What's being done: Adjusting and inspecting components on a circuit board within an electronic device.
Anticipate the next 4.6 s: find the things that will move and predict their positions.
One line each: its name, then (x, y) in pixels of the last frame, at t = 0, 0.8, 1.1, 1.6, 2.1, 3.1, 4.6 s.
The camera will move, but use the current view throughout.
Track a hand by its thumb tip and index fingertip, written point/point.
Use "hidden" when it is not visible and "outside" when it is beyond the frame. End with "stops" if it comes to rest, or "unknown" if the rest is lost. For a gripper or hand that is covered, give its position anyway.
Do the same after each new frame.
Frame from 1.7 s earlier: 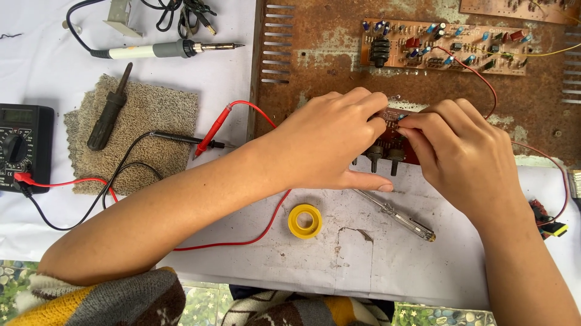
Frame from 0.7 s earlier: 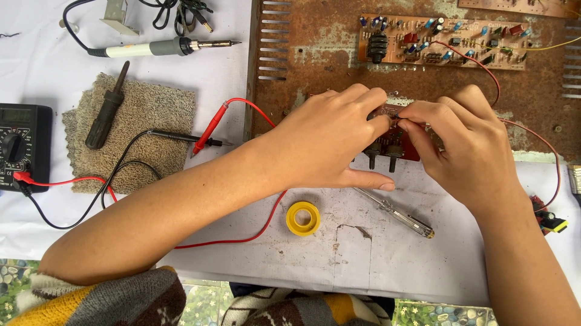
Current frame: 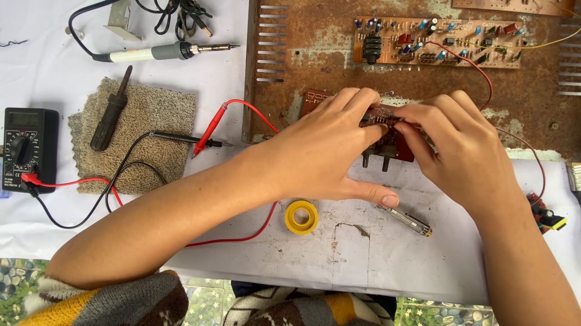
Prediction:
dark red circuit board with knobs: (374, 131) (378, 135) (378, 135) (381, 139) (380, 138) (387, 141) (384, 146)
thin red wire with taped splice: (536, 156) (530, 161) (530, 161) (538, 161) (539, 167) (547, 165) (547, 170)
left hand: (394, 205)/(375, 136) (389, 201)/(367, 138) (388, 199)/(368, 139) (390, 198)/(376, 134) (392, 198)/(375, 133) (388, 202)/(365, 138) (369, 125)/(376, 123)
right hand: (400, 123)/(400, 116) (399, 119)/(401, 122) (401, 123)/(400, 123) (403, 127)/(399, 125) (409, 131)/(405, 127) (409, 128)/(405, 127) (402, 135)/(402, 136)

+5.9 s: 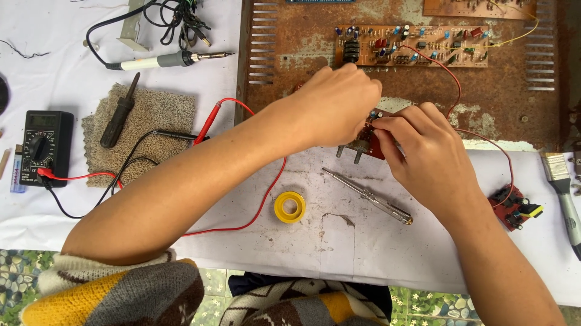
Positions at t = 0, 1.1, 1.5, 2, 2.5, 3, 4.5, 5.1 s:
left hand: (355, 109)/(355, 113) (359, 105)/(344, 128) (363, 106)/(348, 126) (351, 105)/(351, 119) (359, 114)/(357, 118) (355, 118)/(354, 115) (346, 121)/(347, 125) (368, 170)/(354, 126)
right hand: (379, 128)/(378, 125) (382, 131)/(388, 134) (383, 131)/(388, 135) (383, 126)/(377, 124) (383, 127)/(383, 124) (379, 128)/(403, 99) stops

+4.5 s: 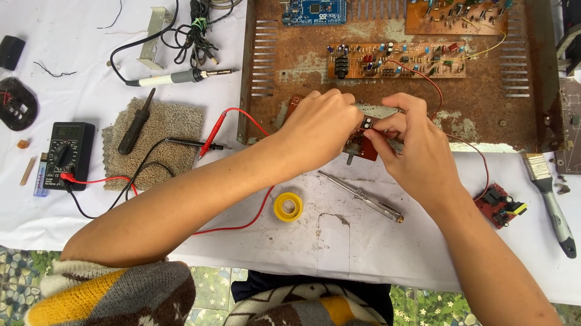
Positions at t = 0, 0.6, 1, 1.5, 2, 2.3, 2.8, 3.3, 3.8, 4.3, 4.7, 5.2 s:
clear tester screwdriver: (361, 196) (361, 196) (361, 196) (361, 196) (361, 196) (361, 196) (460, 174) (420, 136) (417, 139) (412, 145) (395, 159) (388, 163)
thin red wire with taped splice: (482, 158) (482, 160) (481, 159) (478, 160) (476, 158) (426, 182) stops
left hand: (340, 128)/(341, 132) (361, 171)/(347, 132) (359, 164)/(347, 136) (359, 172)/(354, 117) (360, 175)/(359, 131) (359, 174)/(357, 127) (349, 175)/(352, 121) (355, 175)/(354, 124) (357, 174)/(348, 134) stops
right hand: (374, 135)/(386, 106) (374, 135)/(386, 107) (372, 135)/(385, 108) (375, 132)/(382, 115) (365, 142)/(385, 110) (369, 217)/(388, 201) (442, 183)/(439, 162) (422, 137)/(426, 126) (417, 140)/(420, 129) (413, 150)/(416, 134) (394, 167)/(394, 153) (389, 173)/(390, 165)

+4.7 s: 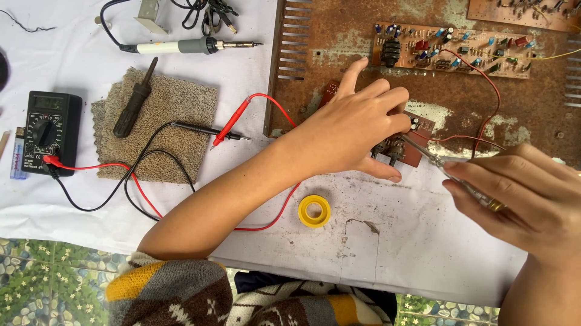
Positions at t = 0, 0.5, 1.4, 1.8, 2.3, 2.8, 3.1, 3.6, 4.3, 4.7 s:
clear tester screwdriver: (450, 172) (442, 175) (380, 215) (384, 209) stops
thin red wire with taped splice: (481, 140) (481, 140) (481, 140) (481, 140) (515, 90) (460, 213) (458, 213) (442, 221) (418, 229) (410, 228)
left hand: (399, 180)/(394, 132) (400, 180)/(393, 133) (374, 104)/(386, 127) (380, 107)/(376, 131) (395, 114)/(383, 131) (398, 123)/(400, 129) (395, 122)/(396, 128) (387, 124)/(387, 123) (373, 125)/(382, 122) (378, 125)/(381, 124)
right hand: (447, 181)/(452, 166) (441, 187)/(446, 179) (406, 219)/(398, 214) (440, 147)/(449, 134) (436, 136)/(434, 138) (422, 138)/(426, 136) (419, 139)/(421, 135) (414, 136)/(417, 136) (413, 135)/(418, 135) (410, 133)/(415, 134)

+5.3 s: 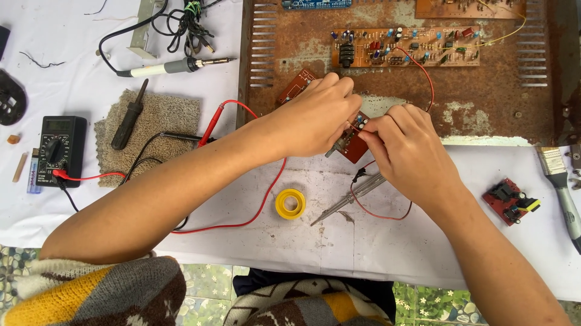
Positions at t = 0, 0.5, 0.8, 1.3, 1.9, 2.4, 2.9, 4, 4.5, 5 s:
dark red circuit board with knobs: (349, 136) (346, 137) (345, 138) (349, 137) (340, 129) (335, 125) (335, 124) (340, 114) stops
thin red wire with taped splice: (369, 212) (367, 211) (368, 211) (366, 209) (365, 206) (369, 199) (367, 200) (421, 180) (464, 53) outside
left hand: (343, 122)/(342, 126) (340, 122)/(341, 125) (342, 119)/(344, 122) (349, 115)/(347, 118) (346, 117)/(353, 95) (320, 165)/(351, 106) (323, 162)/(347, 109) (332, 138)/(352, 81) (332, 140)/(351, 79) (329, 140)/(344, 87)
right hand: (365, 132)/(371, 132) (367, 135)/(368, 134) (366, 135)/(366, 134) (365, 135)/(366, 135) (368, 133)/(371, 136) (373, 133)/(376, 134) (375, 133)/(376, 135) (419, 148)/(417, 137) (458, 59)/(456, 60) outside

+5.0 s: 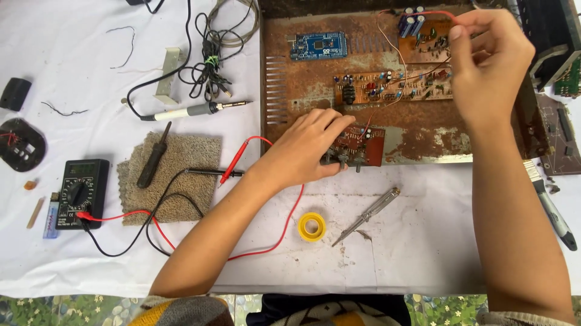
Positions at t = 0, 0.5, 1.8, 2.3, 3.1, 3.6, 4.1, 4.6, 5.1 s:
dark red circuit board with knobs: (350, 143) (355, 133) (341, 137) (338, 129) (337, 129) (345, 122) (353, 104) (338, 123) (335, 129)
thin red wire with taped splice: (445, 14) outside (435, 83) stops
left hand: (343, 166)/(353, 120) (348, 158)/(353, 116) (307, 157)/(319, 106) (300, 153)/(311, 100) (300, 151)/(312, 102) (318, 137)/(310, 89) (318, 110)/(301, 75) (303, 139)/(304, 91) (301, 153)/(310, 102)
right hand: (460, 23)/(457, 26) (488, 33)/(474, 21) (388, 154)/(387, 123) (394, 153)/(385, 119) (391, 152)/(381, 120) (400, 131)/(397, 124) (403, 112)/(400, 111) (388, 136)/(387, 134) (385, 147)/(383, 145)

